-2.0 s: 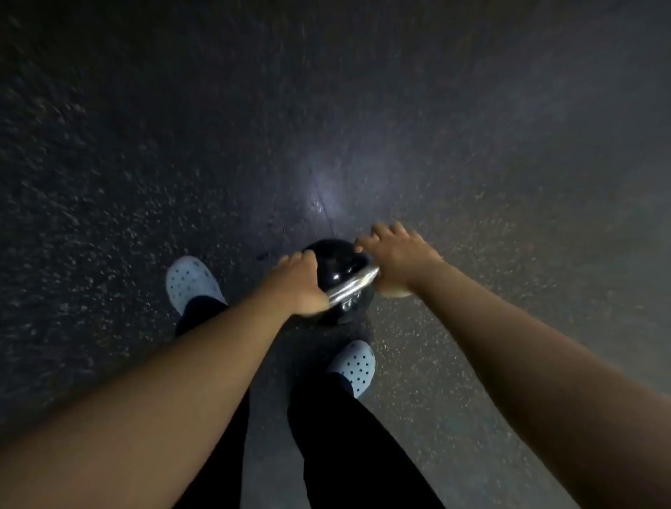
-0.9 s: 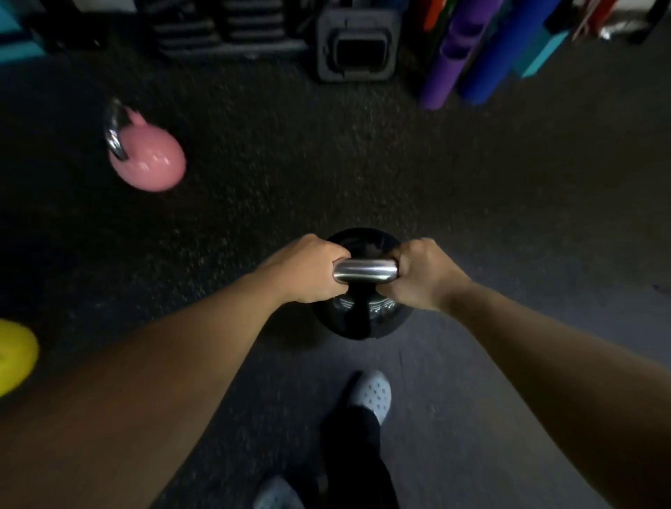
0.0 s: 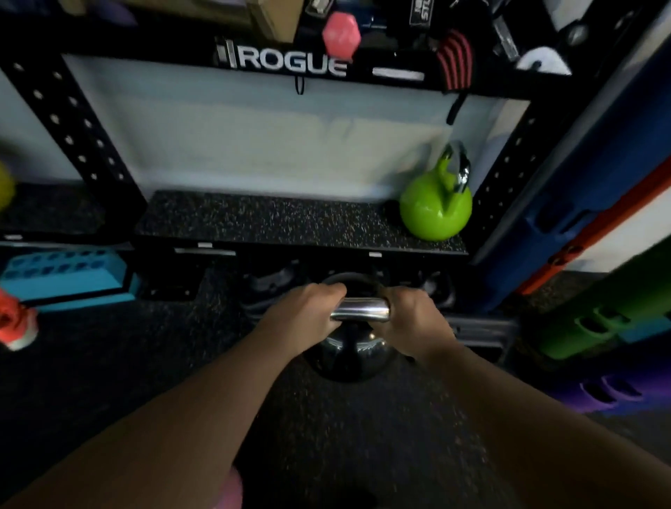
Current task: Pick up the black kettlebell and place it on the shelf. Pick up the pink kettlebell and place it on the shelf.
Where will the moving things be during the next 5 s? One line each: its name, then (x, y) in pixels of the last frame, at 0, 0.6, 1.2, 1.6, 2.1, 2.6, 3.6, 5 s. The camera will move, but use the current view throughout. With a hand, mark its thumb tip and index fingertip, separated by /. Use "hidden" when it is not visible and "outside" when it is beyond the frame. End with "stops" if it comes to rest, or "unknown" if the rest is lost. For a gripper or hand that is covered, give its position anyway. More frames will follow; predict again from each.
black kettlebell: (350, 334) (357, 201) (353, 195) (352, 182) stops
pink kettlebell: (230, 490) (230, 490) (230, 490) (230, 490) (230, 490) (195, 502) (184, 234) (209, 190)
left hand: (338, 316)/(335, 309) (347, 176)/(352, 165) (345, 170)/(342, 141) (203, 270)/(188, 241) outside outside (159, 211)/(154, 209) (191, 147)/(186, 132)
right hand: (368, 315)/(373, 310) (371, 174)/(376, 173) (363, 163)/(362, 139) (235, 232)/(215, 212) (168, 459)/(141, 457) (191, 488)/(187, 486) (188, 205)/(185, 204) (210, 148)/(212, 133)

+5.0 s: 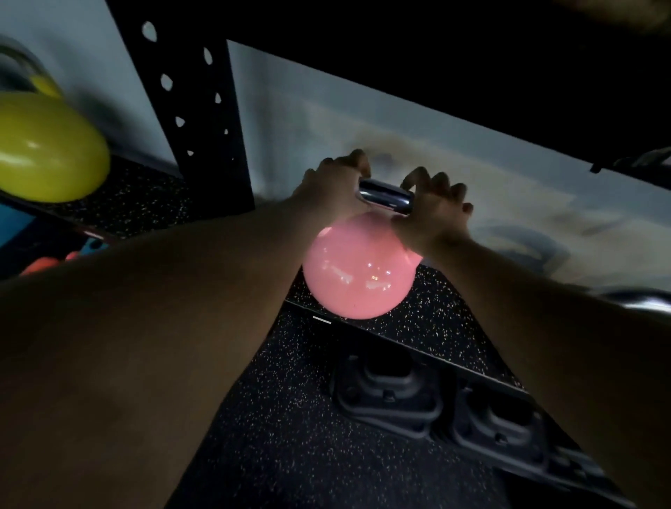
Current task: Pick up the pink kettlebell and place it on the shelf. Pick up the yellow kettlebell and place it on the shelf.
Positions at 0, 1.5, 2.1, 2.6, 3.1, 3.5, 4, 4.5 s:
yellow kettlebell: hidden outside outside outside outside (22, 169) (72, 161) (53, 154)
left hand: (369, 209)/(365, 178) outside outside outside outside (35, 138)/(46, 132) (103, 116)/(97, 107) (82, 111)/(93, 91)
right hand: (398, 219)/(406, 190) outside outside outside outside (76, 152)/(81, 149) (130, 126)/(130, 118) (109, 129)/(127, 101)

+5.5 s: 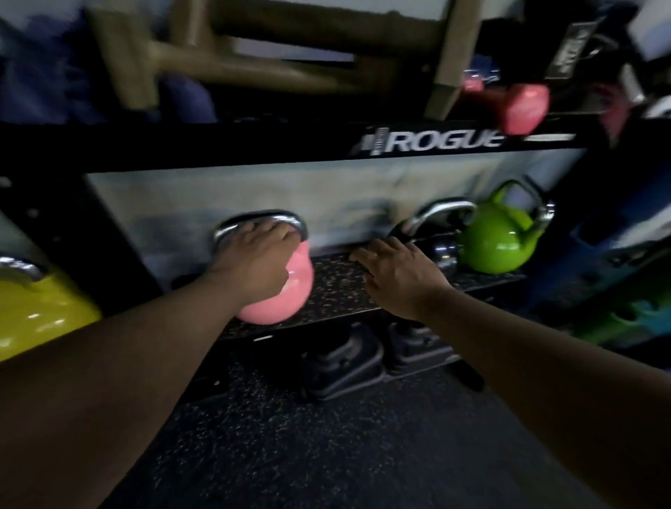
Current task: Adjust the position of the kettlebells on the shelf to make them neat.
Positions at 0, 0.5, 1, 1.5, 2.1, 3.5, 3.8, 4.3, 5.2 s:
black kettlebell: (433, 248) (433, 248) (445, 249) (425, 246) (419, 254) (410, 256) stops
pink kettlebell: (273, 281) (273, 281) (273, 281) (273, 281) (273, 281) (273, 281) (273, 281) (267, 277) (252, 281)
left hand: (285, 264)/(298, 245) (422, 225)/(412, 207) (443, 202)/(426, 192) (415, 188)/(392, 191) (423, 191)/(405, 186) (420, 199)/(400, 201) (358, 208)/(343, 202) (236, 216)/(204, 228) (233, 199)/(242, 210)
right hand: (372, 276)/(360, 253) (460, 218)/(463, 205) (448, 199)/(451, 201) (454, 208)/(445, 209) (457, 207)/(441, 200) (449, 207)/(443, 198) (398, 206)/(398, 185) (264, 217)/(272, 212) (253, 214)/(247, 208)

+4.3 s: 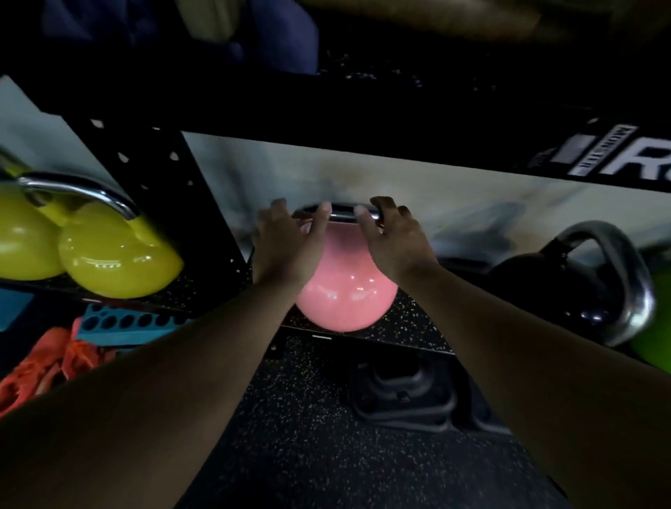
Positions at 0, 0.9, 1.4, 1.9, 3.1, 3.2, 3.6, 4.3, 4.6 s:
pink kettlebell: (345, 277) (328, 276) (319, 281) (317, 278) (318, 266) stops
left hand: (327, 205)/(290, 206) (330, 180)/(339, 193) (324, 182)/(339, 188) (322, 184)/(333, 184) (15, 201)/(4, 180) (11, 185)/(2, 176) (38, 159)/(58, 159) (71, 156)/(101, 151) (64, 155)/(101, 158)
right hand: (360, 214)/(373, 206) (347, 207)/(344, 195) (333, 210)/(342, 194) (328, 207)/(328, 202) (39, 212)/(57, 190) (32, 187)/(68, 161) (39, 181)/(75, 200) (34, 187)/(65, 173) (32, 190)/(62, 174)

